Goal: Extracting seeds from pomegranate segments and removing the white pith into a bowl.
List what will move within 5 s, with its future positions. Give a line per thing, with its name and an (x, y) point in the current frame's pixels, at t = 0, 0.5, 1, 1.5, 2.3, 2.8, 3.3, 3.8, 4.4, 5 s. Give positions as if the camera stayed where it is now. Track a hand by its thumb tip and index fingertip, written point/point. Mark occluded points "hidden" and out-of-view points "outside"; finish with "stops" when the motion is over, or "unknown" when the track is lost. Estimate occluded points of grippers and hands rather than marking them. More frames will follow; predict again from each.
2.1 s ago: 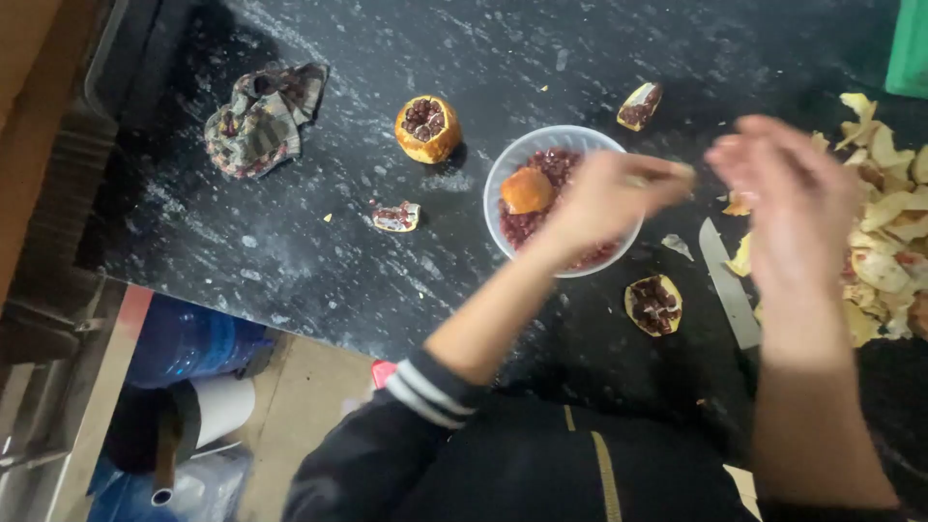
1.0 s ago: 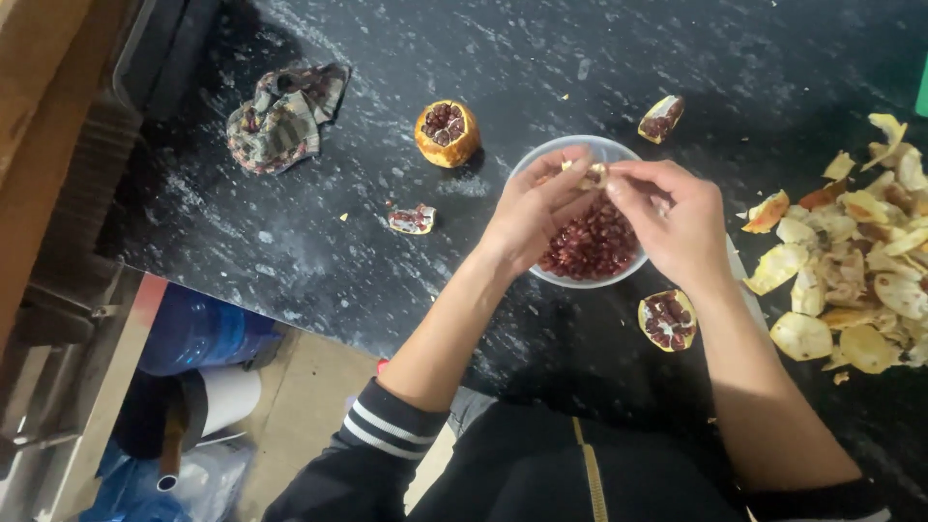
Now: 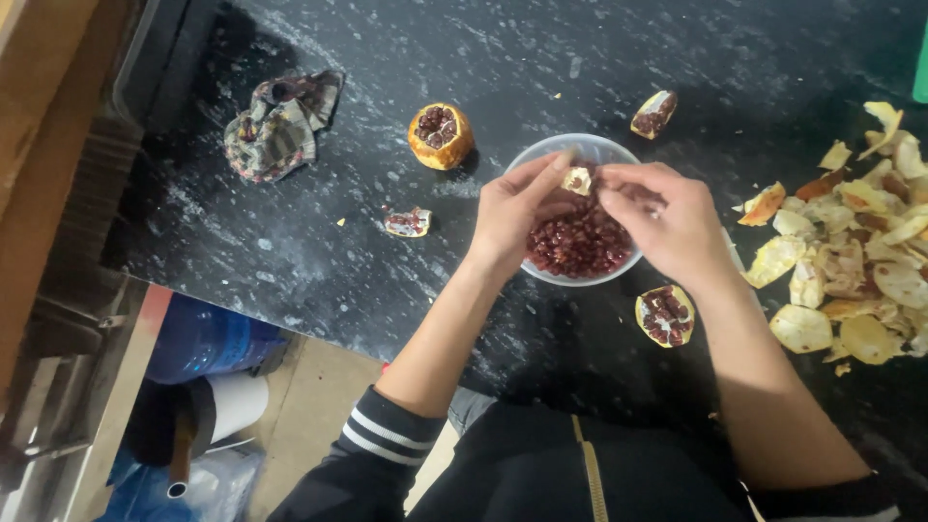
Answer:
small pomegranate piece with white pith: (577, 180) (589, 178) (577, 175) (610, 195) (629, 218) (595, 202) (620, 209) hidden hidden hidden
pomegranate segment with orange rind: (538, 196) (538, 196) (538, 196) (538, 196) (538, 196) (538, 196) (538, 196) (538, 196) (561, 178) (559, 184)
left hand: (570, 158)/(564, 153) (599, 173)/(595, 157) (561, 164)/(568, 153) (616, 197)/(612, 176) (628, 206)/(626, 189) (595, 188)/(590, 179) (547, 182)/(551, 177) (496, 215)/(486, 214) (497, 178)/(501, 171) (559, 123)/(559, 165)
right hand: (599, 196)/(601, 173) (586, 196)/(594, 191) (751, 180)/(747, 155) (616, 210)/(618, 201) (644, 229)/(640, 206) (604, 208)/(604, 193) (634, 210)/(634, 199) (616, 209)/(608, 188) (582, 169)/(570, 169) (566, 183)/(558, 181)

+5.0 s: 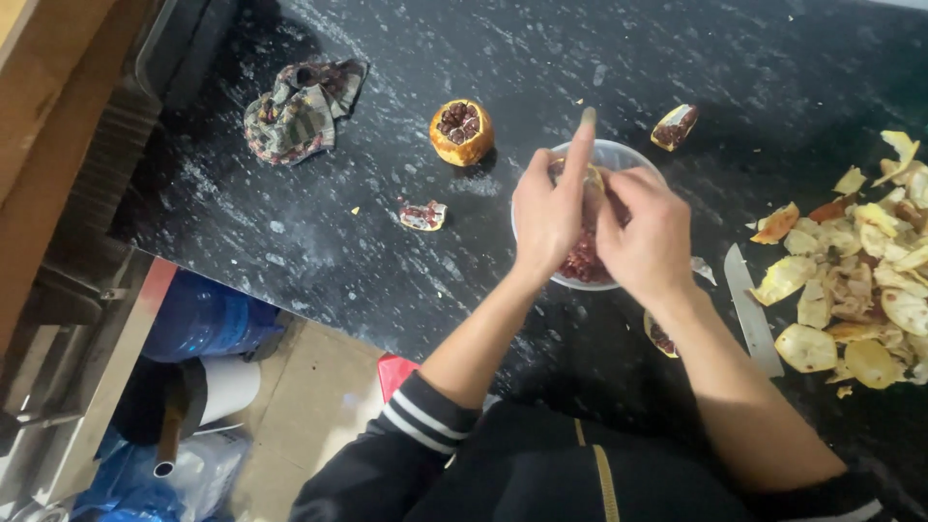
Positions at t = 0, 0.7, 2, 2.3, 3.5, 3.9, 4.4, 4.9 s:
pomegranate segment with orange rind: (592, 184) (617, 195) (606, 182) (610, 185) (623, 163) (626, 157) (628, 160) (616, 155)
left hand: (599, 124)/(587, 167) (626, 154)/(622, 175) (592, 123)/(609, 172) (589, 136)/(606, 184) (616, 163)/(598, 152) (612, 176)/(586, 131) (626, 173)/(606, 140) (608, 172)/(590, 136)
right hand: (592, 186)/(584, 183) (643, 184)/(641, 193) (592, 201)/(597, 182) (582, 197)/(596, 186) (630, 184)/(638, 160) (638, 175)/(650, 154) (648, 164)/(642, 168) (644, 158)/(653, 150)

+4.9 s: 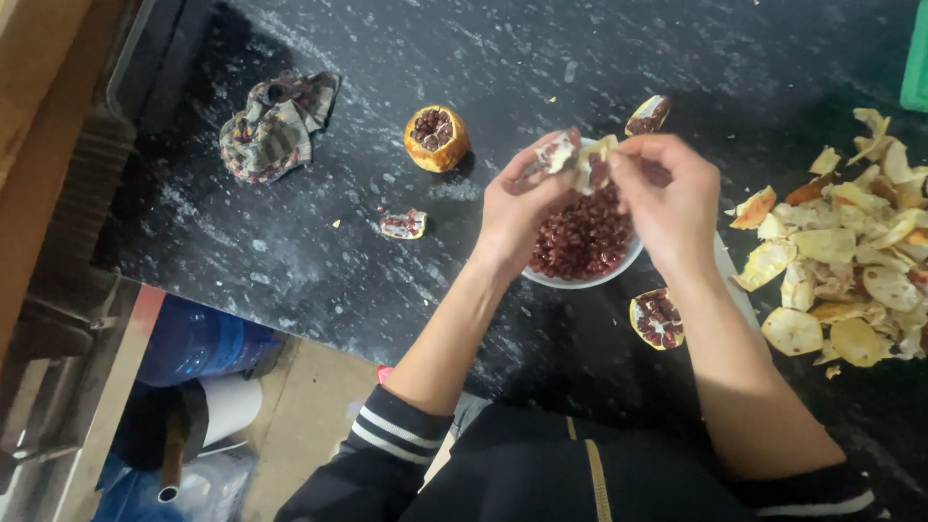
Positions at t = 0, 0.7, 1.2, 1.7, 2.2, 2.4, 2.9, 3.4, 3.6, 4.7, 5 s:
pomegranate segment with orange rind: (577, 158) (563, 176) (559, 190) (557, 194) (534, 181) (528, 177) (517, 167) (515, 165) (532, 155) (557, 149) (550, 154)
left hand: (576, 173)/(558, 137) (576, 190)/(563, 137) (567, 200)/(560, 148) (568, 205)/(563, 147) (538, 191)/(528, 145) (531, 187)/(522, 145) (518, 181)/(510, 144) (512, 178)/(504, 148) (532, 166)/(518, 141) (555, 158)/(536, 138) (550, 170)/(538, 156)
right hand: (611, 156)/(620, 148) (588, 191)/(586, 181) (585, 198)/(580, 198) (584, 197)/(576, 197) (592, 202)/(582, 180) (601, 196)/(592, 165) (562, 195)/(552, 190) (565, 183)/(575, 184) (565, 180)/(580, 186) (569, 180)/(573, 183) (586, 167)/(593, 171)

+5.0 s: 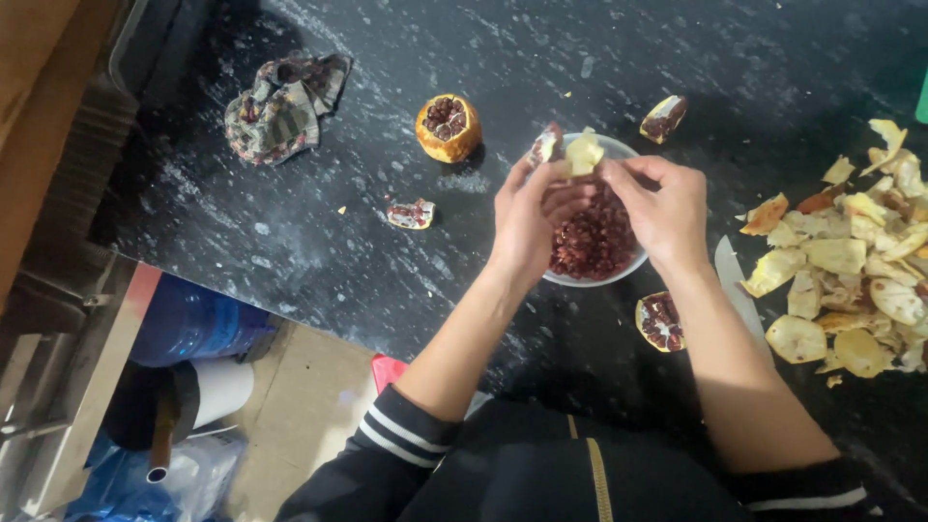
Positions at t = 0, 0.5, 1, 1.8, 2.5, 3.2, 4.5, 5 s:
pomegranate segment with orange rind: (567, 149) (568, 146) (574, 145) (540, 156) (551, 154) (574, 157) (611, 205) (574, 208)
left hand: (567, 165)/(554, 150) (560, 154)/(559, 154) (566, 157)/(565, 158) (537, 172)/(537, 141) (547, 167)/(538, 144) (570, 164)/(563, 153) (604, 209)/(591, 174) (584, 196)/(590, 173)
right hand: (603, 164)/(609, 169) (601, 159)/(593, 173) (606, 157)/(599, 169) (777, 206)/(784, 199) (598, 170)/(604, 160) (614, 163)/(615, 154) (624, 189)/(616, 164) (613, 175)/(608, 171)

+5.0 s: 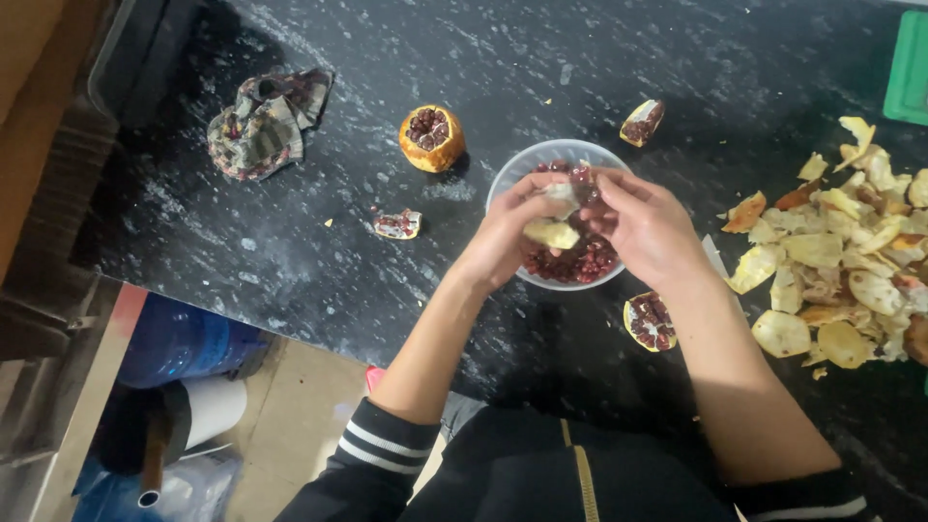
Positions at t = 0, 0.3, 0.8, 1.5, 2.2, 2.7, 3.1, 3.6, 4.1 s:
pomegranate segment with orange rind: (555, 215) (545, 223) (550, 214) (555, 226) (544, 222) (536, 222) (547, 233) stops
left hand: (564, 203)/(570, 180) (571, 192)/(570, 185) (558, 171)/(555, 167) (580, 186)/(579, 173) (560, 178)/(556, 171) (544, 180)/(548, 176) (567, 179)/(563, 177) (561, 175)/(562, 190) (549, 170)/(555, 180)
right hand: (591, 181)/(587, 178) (596, 172)/(590, 167) (589, 183)/(589, 171) (578, 177)/(581, 174) (563, 196)/(579, 178) (585, 180)/(578, 174) (581, 179)/(580, 176) (577, 177)/(574, 175) (587, 175)/(577, 172)

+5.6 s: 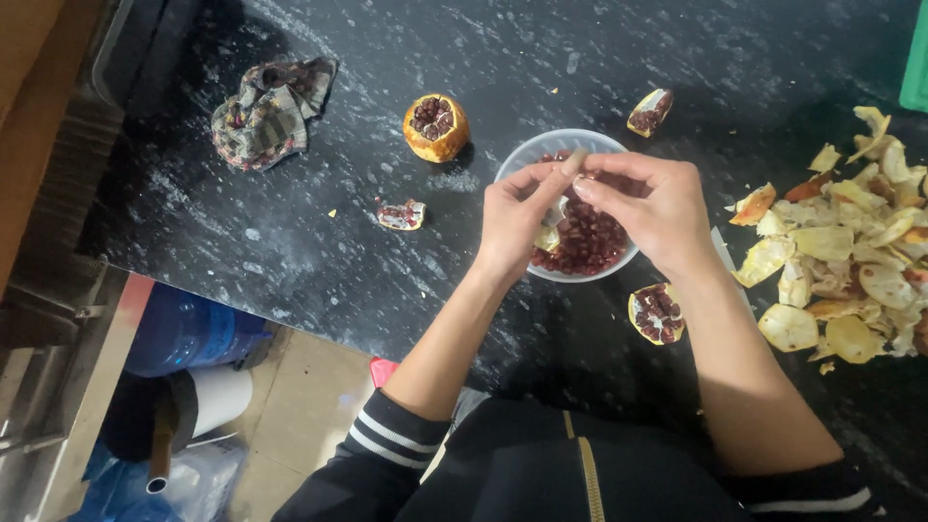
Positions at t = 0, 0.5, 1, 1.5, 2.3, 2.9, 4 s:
left hand: (578, 163)/(574, 166) (575, 169)/(573, 172) (554, 156)/(566, 174) (564, 161)/(567, 180) (565, 161)/(570, 177) (571, 160)/(585, 194) (563, 170)/(569, 152)
right hand: (576, 188)/(579, 165) (575, 180)/(584, 160) (587, 176)/(582, 155) (577, 170)/(573, 162) (578, 170)/(575, 169) (578, 177)/(582, 172) (597, 184)/(599, 164)

